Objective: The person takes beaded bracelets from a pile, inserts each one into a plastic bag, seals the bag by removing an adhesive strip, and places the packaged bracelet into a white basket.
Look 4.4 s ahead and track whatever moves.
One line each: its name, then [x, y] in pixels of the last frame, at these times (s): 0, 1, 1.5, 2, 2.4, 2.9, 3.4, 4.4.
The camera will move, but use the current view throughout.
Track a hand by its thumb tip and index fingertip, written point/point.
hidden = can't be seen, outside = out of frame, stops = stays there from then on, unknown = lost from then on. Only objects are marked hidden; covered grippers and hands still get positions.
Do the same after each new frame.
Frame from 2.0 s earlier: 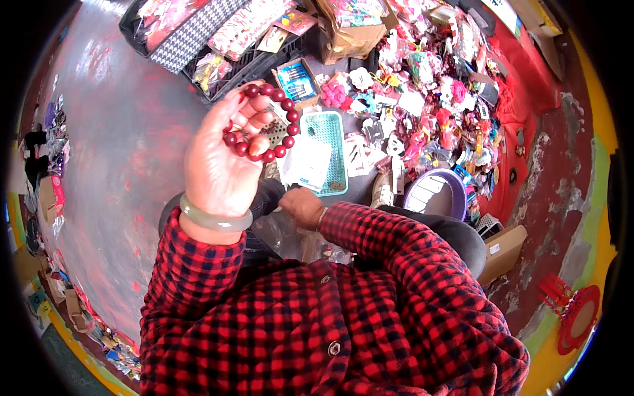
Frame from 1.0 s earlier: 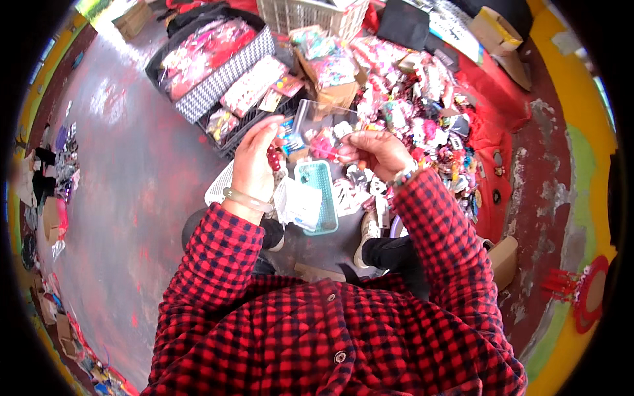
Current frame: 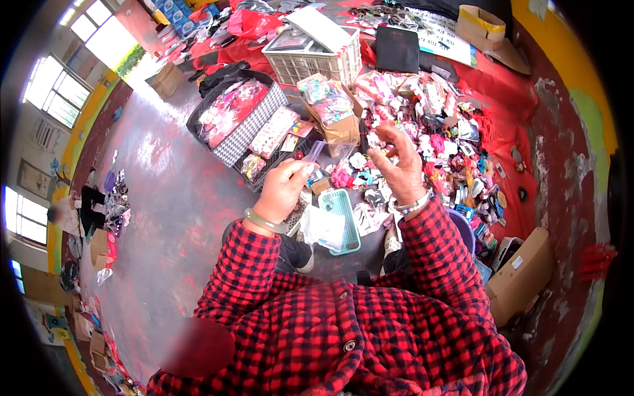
dark red beaded bracelet: hidden [316, 186] [316, 161] [319, 164] [319, 162] hidden hidden hidden
small clear plastic bag: [330, 156] [326, 157] [323, 158] [327, 159] [333, 160] [339, 163] [346, 163] [326, 167]
left hand: [311, 170]/[316, 167] [316, 165]/[322, 166] [328, 179]/[331, 178] [330, 183]/[333, 181] [330, 185]/[330, 184] [333, 186]/[334, 185] [328, 183]/[329, 183] [315, 175]/[317, 174]
right hand: [370, 155]/[376, 130] [345, 179]/[342, 162] [341, 180]/[341, 172] [344, 184]/[347, 183] [344, 187]/[345, 186] [345, 183]/[350, 183] [342, 185]/[347, 183] [343, 179]/[343, 175]

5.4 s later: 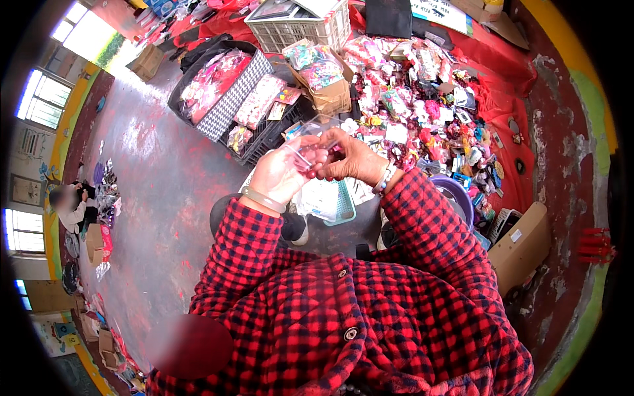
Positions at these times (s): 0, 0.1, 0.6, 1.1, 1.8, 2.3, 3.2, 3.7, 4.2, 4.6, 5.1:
dark red beaded bracelet: [332, 154] [332, 174] [347, 157] [329, 172] [327, 172] [313, 162] hidden hidden [315, 164] [317, 146] [336, 136]
small clear plastic bag: [313, 141] [317, 145] [285, 145] [304, 156] [315, 157] [314, 159] hidden hidden [316, 163] [319, 144] [325, 132]
left hand: [297, 138]/[316, 140] [300, 140]/[318, 143] [282, 149]/[278, 131] [288, 154]/[291, 147] [309, 162]/[310, 168] [308, 160]/[304, 165] [322, 165]/[329, 167] [324, 165]/[335, 165] [314, 158]/[325, 157] [305, 153]/[312, 145] [332, 155]/[314, 127]
right hand: [320, 172]/[320, 147] [323, 167]/[321, 149] [338, 152]/[332, 138] [328, 154]/[326, 152] [320, 161]/[328, 157] [322, 163]/[315, 155] [329, 170]/[323, 163] [328, 169]/[322, 156] [330, 168]/[321, 159] [325, 158]/[327, 134] [344, 133]/[341, 126]

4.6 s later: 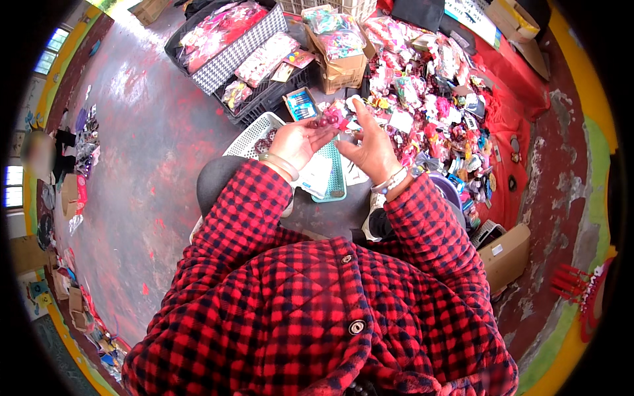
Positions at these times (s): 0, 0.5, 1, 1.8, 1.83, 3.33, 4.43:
dark red beaded bracelet: [329, 120] [356, 114] [370, 146] [366, 158] [367, 158] [353, 151] [349, 157]
small clear plastic bag: [332, 118] [345, 107] [356, 143] [359, 155] [359, 155] [353, 147] [349, 151]
left hand: [314, 125]/[324, 118] [347, 133]/[334, 99] [345, 154]/[344, 140] [352, 160]/[355, 161] [352, 158]/[356, 160] [345, 135]/[350, 140] [347, 131]/[356, 135]
right hand: [340, 136]/[347, 110] [364, 113]/[362, 104] [370, 148]/[365, 136] [373, 145]/[362, 136] [373, 146]/[363, 138] [370, 137]/[368, 131] [361, 138]/[358, 133]

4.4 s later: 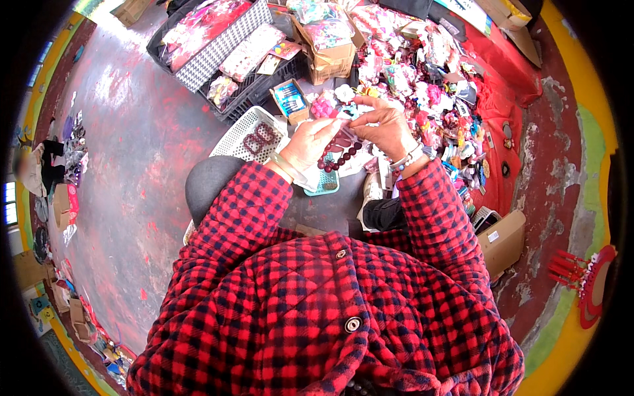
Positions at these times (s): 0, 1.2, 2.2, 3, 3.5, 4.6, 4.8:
dark red beaded bracelet: [342, 150] [334, 142] [337, 150] [353, 123] [350, 137] [337, 149] [335, 150]
small clear plastic bag: [342, 145] [335, 138] [336, 146] [353, 120] [350, 134] [337, 146] [335, 147]
left hand: [339, 124]/[348, 127] [321, 113]/[334, 113] [325, 112]/[340, 118] [340, 137]/[344, 129] [345, 138]/[353, 129] [335, 121]/[341, 118] [335, 122]/[340, 120]
right hand: [354, 130]/[351, 126] [356, 130]/[353, 117] [352, 127]/[347, 121] [372, 105]/[371, 101] [364, 120]/[362, 117] [349, 130]/[350, 125] [352, 134]/[350, 128]

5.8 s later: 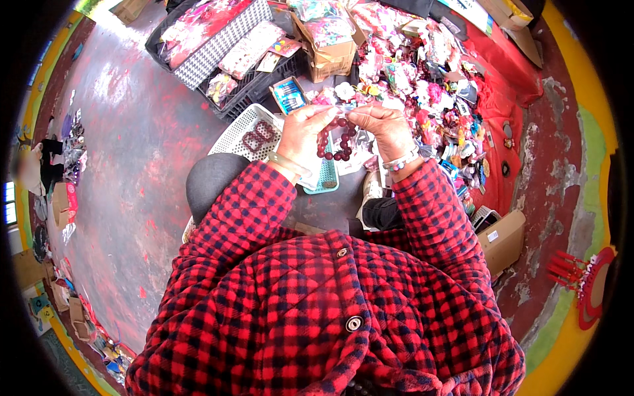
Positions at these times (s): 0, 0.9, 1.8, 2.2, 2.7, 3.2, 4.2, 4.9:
dark red beaded bracelet: [337, 139] [345, 145] [345, 148] [342, 135] [344, 116] [346, 126] stops
small clear plastic bag: [338, 136] [345, 142] [345, 145] [340, 131] [340, 112] [344, 126] stops
left hand: [330, 111]/[337, 110] [342, 123]/[343, 123] [331, 116]/[333, 117] [326, 109]/[326, 113] [307, 97]/[311, 94] [336, 123]/[340, 116] stops
right hand: [354, 118]/[350, 113] [353, 122]/[353, 120] [347, 119]/[346, 113] [347, 129]/[355, 117] [357, 112]/[352, 108] [353, 126]/[347, 118] [357, 114]/[353, 112] [354, 118]/[351, 112]

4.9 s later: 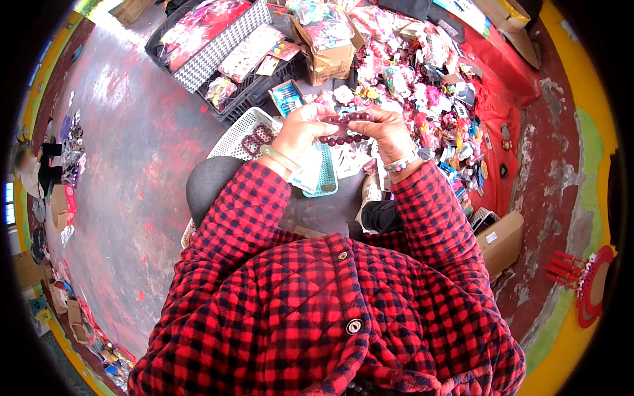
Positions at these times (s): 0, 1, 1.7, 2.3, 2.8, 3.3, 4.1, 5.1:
dark red beaded bracelet: [345, 129] [344, 127] [344, 123] [350, 121] [347, 107] [333, 97] [334, 98] [347, 136]
small clear plastic bag: [344, 129] [343, 126] [343, 122] [349, 120] [343, 104] [330, 94] [330, 95] [348, 131]
left hand: [335, 124]/[337, 116] [338, 115]/[340, 117] [318, 102]/[329, 103] [317, 97]/[331, 104] [325, 108]/[331, 108] [328, 109]/[334, 103] [329, 111]/[332, 108] [335, 114]/[338, 111]
right hand: [353, 122]/[350, 116] [361, 107]/[354, 107] [364, 103]/[353, 105] [377, 95]/[365, 99] [372, 94]/[360, 98] [355, 109]/[345, 115] [355, 111]/[351, 115] [367, 108]/[364, 108]

